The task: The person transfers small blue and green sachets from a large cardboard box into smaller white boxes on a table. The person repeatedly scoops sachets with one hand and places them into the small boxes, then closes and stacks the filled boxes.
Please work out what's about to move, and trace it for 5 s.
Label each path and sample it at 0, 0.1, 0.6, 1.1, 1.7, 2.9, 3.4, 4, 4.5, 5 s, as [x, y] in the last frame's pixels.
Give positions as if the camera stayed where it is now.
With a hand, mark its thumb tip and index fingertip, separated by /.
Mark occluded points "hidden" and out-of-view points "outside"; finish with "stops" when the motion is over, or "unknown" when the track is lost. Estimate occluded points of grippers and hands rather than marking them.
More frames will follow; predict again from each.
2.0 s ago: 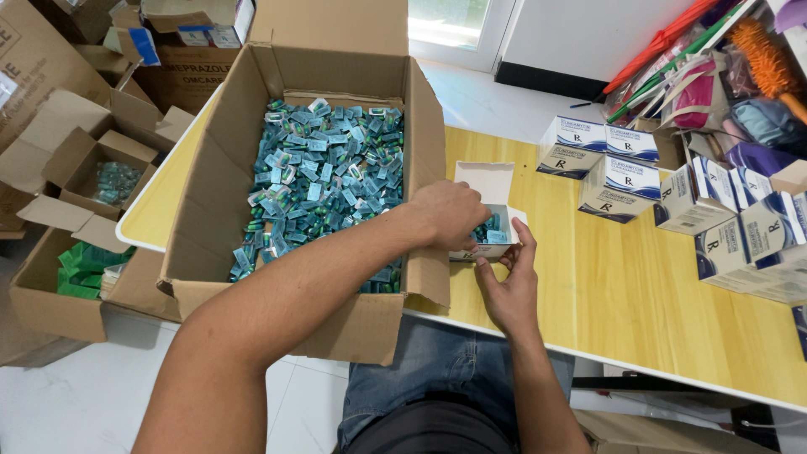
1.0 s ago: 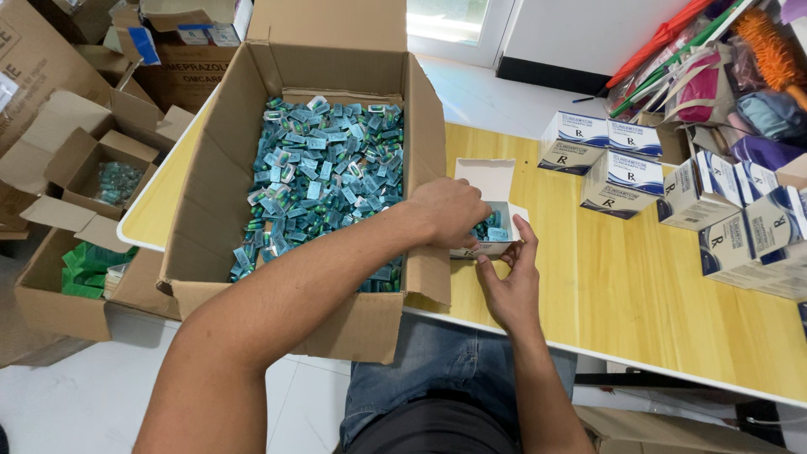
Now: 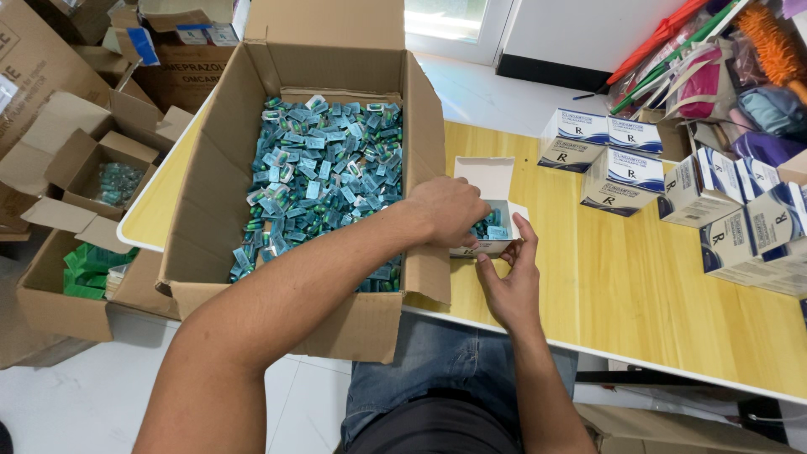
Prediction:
handful of blue-green sachets: hidden hidden hidden hidden hidden hidden hidden [392, 66] [507, 175] [504, 185]
left hand: [471, 249]/[470, 220] [471, 249]/[469, 220] [469, 248]/[470, 219] [471, 248]/[469, 219] [466, 261]/[477, 225] [406, 119]/[378, 77] [391, 198]/[397, 179] [408, 73]/[400, 66] [520, 184]/[521, 168] [518, 194]/[517, 186]

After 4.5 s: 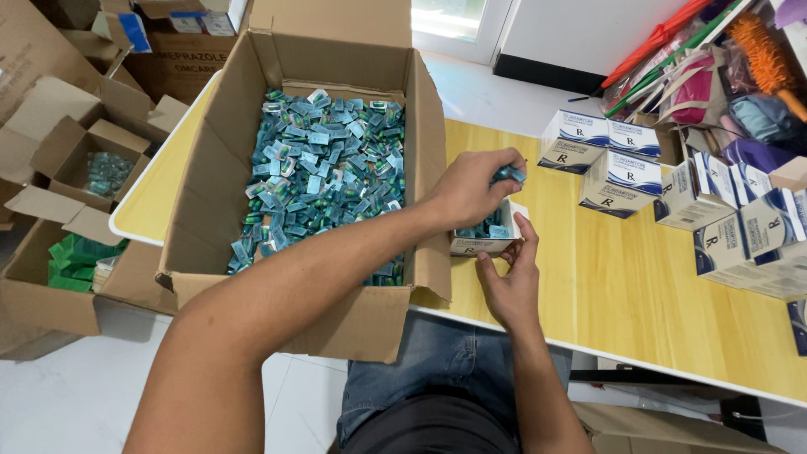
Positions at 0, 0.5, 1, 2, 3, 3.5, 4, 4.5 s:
handful of blue-green sachets: [508, 174] [504, 184] [493, 184] [495, 210] [482, 220] stops
left hand: [521, 183]/[522, 167] [519, 193]/[517, 185] [513, 189]/[504, 187] [506, 225]/[490, 213] [512, 165]/[491, 167] [486, 188]/[509, 170] [501, 200]/[519, 184] [443, 112]/[434, 92]
right hand: [480, 254]/[517, 214] [481, 255]/[518, 215] [481, 255]/[518, 215] [481, 254]/[519, 213] [480, 256]/[515, 215] [480, 256]/[516, 217] [480, 255]/[518, 215] [483, 250]/[504, 230]

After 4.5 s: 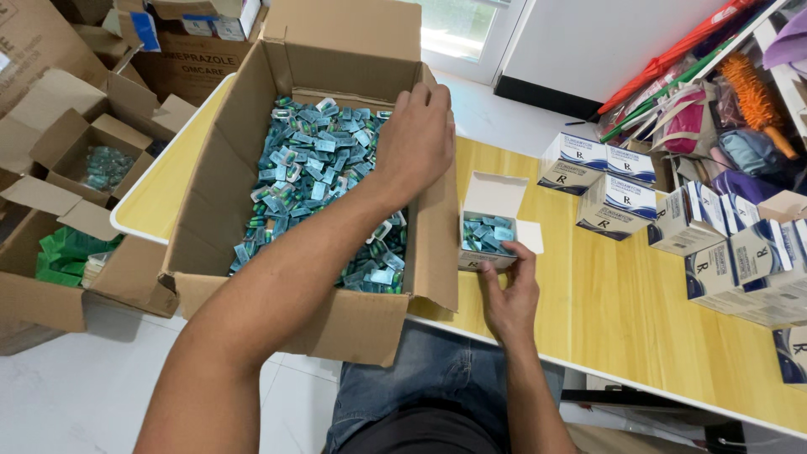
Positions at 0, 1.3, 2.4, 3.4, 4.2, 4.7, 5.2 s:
small white and blue Rx box: [489, 240] [497, 241] [492, 247] [501, 247] [482, 232] [478, 201] [476, 198]
left hand: [451, 127]/[444, 107] [471, 243]/[493, 209] [484, 241]/[497, 220] [472, 241]/[484, 229] [453, 243]/[455, 228] [450, 207]/[456, 199] [442, 224]/[445, 208]
right hand: [483, 263]/[504, 245] [489, 263]/[499, 242] [487, 272]/[494, 253] [512, 259]/[512, 244] [493, 238]/[486, 224] [491, 202]/[484, 195] [505, 199]/[505, 173]

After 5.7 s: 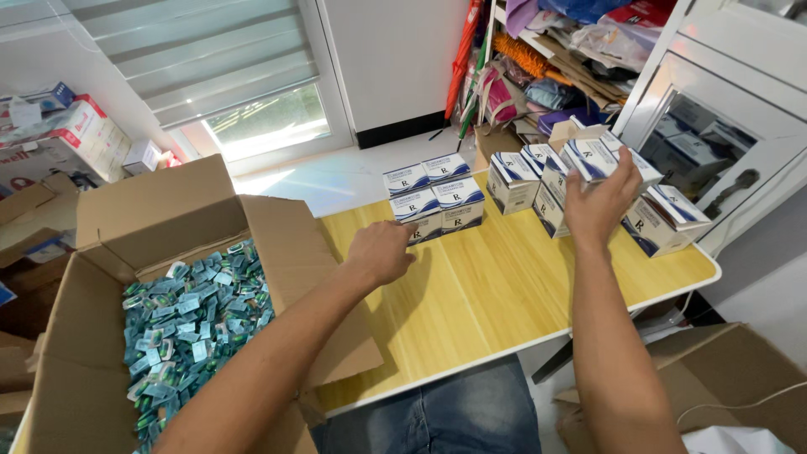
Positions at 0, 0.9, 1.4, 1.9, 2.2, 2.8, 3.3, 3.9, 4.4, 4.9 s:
small white and blue Rx box: [595, 165] [483, 241] [483, 234] [482, 240] [480, 248] [447, 266] [427, 262] [422, 263] [394, 273] [370, 277]
left hand: [412, 259]/[412, 232] [474, 239]/[458, 216] [465, 221]/[455, 222] [450, 235]/[447, 211] [453, 234]/[449, 207] [474, 246]/[452, 233] [439, 209]/[443, 189] [421, 150]/[426, 138] [339, 282]/[358, 220] [348, 247]/[360, 222]
right hand: [572, 172]/[627, 144] [508, 228]/[512, 219] [496, 241]/[514, 226] [521, 244]/[526, 221] [523, 252]/[520, 231] [494, 268]/[496, 243] [471, 275]/[481, 234] [428, 290]/[455, 242] [430, 287]/[478, 241] [431, 287]/[479, 243]

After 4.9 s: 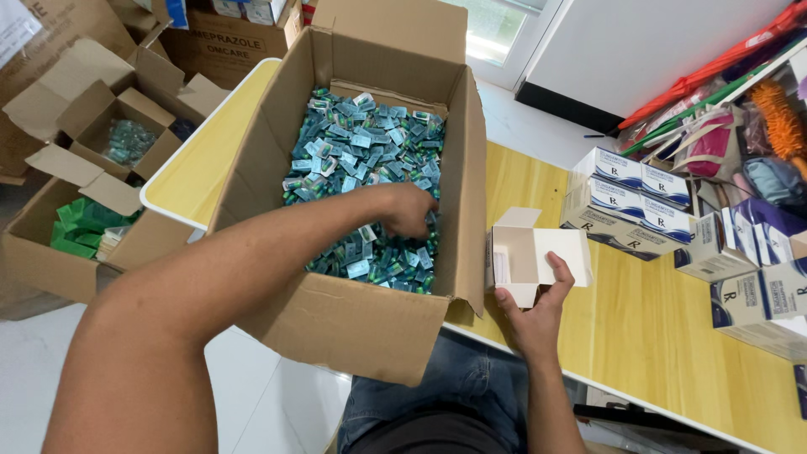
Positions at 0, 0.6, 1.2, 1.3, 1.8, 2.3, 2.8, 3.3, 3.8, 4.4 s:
handful of blue-green sachets: [429, 219] [511, 180] [552, 253] [560, 252] [543, 273] [532, 271] hidden hidden hidden hidden
left hand: [417, 232]/[429, 211] [510, 198]/[517, 177] [537, 254]/[552, 241] [541, 253]/[554, 239] [529, 272]/[547, 268] [528, 258]/[534, 253] [522, 265]/[537, 256] [514, 265]/[525, 257] [510, 262]/[520, 257] [502, 254]/[512, 248]

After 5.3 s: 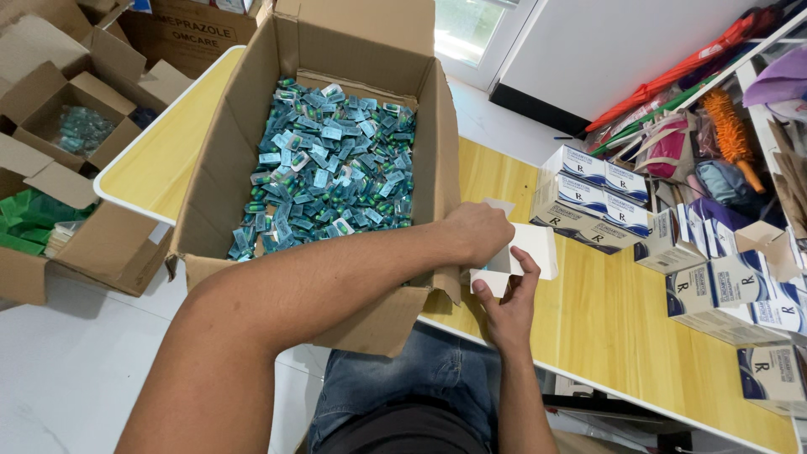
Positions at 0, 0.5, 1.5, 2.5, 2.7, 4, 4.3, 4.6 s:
left hand: [478, 248]/[485, 244] [494, 249]/[494, 237] [507, 251]/[498, 236] [468, 123]/[472, 105] [424, 122]/[419, 101] [404, 200]/[400, 200] [406, 176]/[405, 166] [402, 155]/[404, 146]

